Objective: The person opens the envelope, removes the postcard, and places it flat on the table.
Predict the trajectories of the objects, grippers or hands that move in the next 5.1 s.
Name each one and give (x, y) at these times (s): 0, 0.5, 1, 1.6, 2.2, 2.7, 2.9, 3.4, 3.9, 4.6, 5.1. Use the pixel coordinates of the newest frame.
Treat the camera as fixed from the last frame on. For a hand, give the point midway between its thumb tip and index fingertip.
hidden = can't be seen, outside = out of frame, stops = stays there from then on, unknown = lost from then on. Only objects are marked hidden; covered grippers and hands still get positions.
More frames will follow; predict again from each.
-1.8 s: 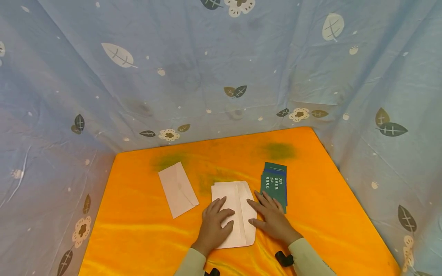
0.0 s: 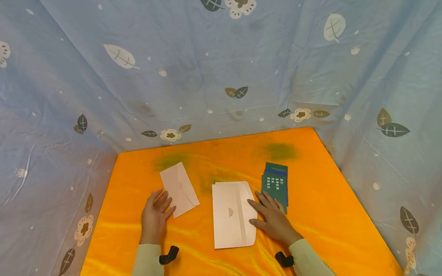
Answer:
pink envelope: (180, 189) (180, 189) (184, 186) (187, 183) (187, 183) (186, 182) (187, 183) (182, 184) (188, 185) (205, 194) (218, 203)
left hand: (157, 193) (152, 192) (157, 189) (165, 185) (176, 184) (176, 185) (176, 186) (171, 189) (175, 189) (191, 194) (204, 199)

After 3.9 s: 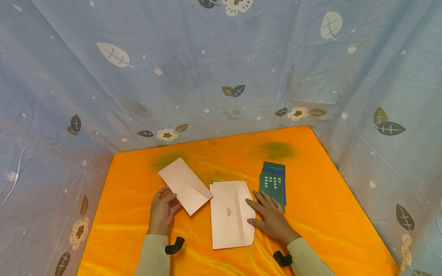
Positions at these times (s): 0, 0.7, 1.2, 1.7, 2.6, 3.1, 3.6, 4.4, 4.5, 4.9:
pink envelope: (185, 186) (202, 194) (216, 203) (225, 209) stops
left hand: (172, 190) (189, 194) (202, 199) (211, 204) (210, 201) (225, 210) (229, 219) stops

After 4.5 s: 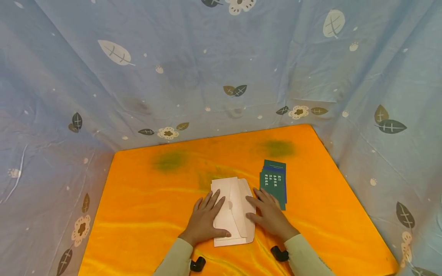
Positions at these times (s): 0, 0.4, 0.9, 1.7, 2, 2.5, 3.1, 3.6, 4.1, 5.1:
right hand: (248, 208) (240, 208) (235, 216) (235, 214) (236, 213) (237, 212) (241, 211) (243, 209) (249, 209) (249, 212)

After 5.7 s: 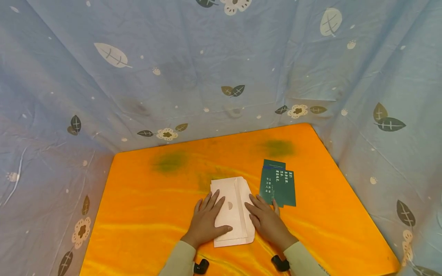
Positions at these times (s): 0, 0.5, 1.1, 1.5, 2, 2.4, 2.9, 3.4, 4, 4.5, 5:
left hand: (229, 213) (233, 209) (234, 207) (234, 209) (235, 209) (235, 211) (239, 214) (242, 222) stops

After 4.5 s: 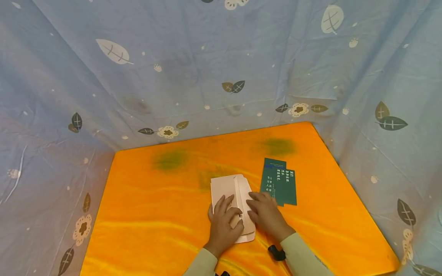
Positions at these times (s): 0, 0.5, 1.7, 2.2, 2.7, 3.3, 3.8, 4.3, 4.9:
right hand: (248, 207) (248, 197) (248, 185) (243, 189) (237, 191) (236, 191) (237, 192) (240, 194) (247, 194)

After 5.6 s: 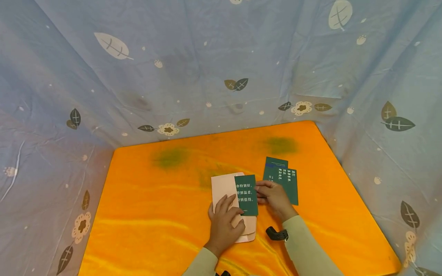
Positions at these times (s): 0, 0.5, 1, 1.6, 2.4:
green postcard with three lines of white text: (246, 195) (251, 194) (258, 189) (272, 185) (275, 186)
right hand: (257, 187) (264, 186) (273, 181) (287, 178) (293, 180)

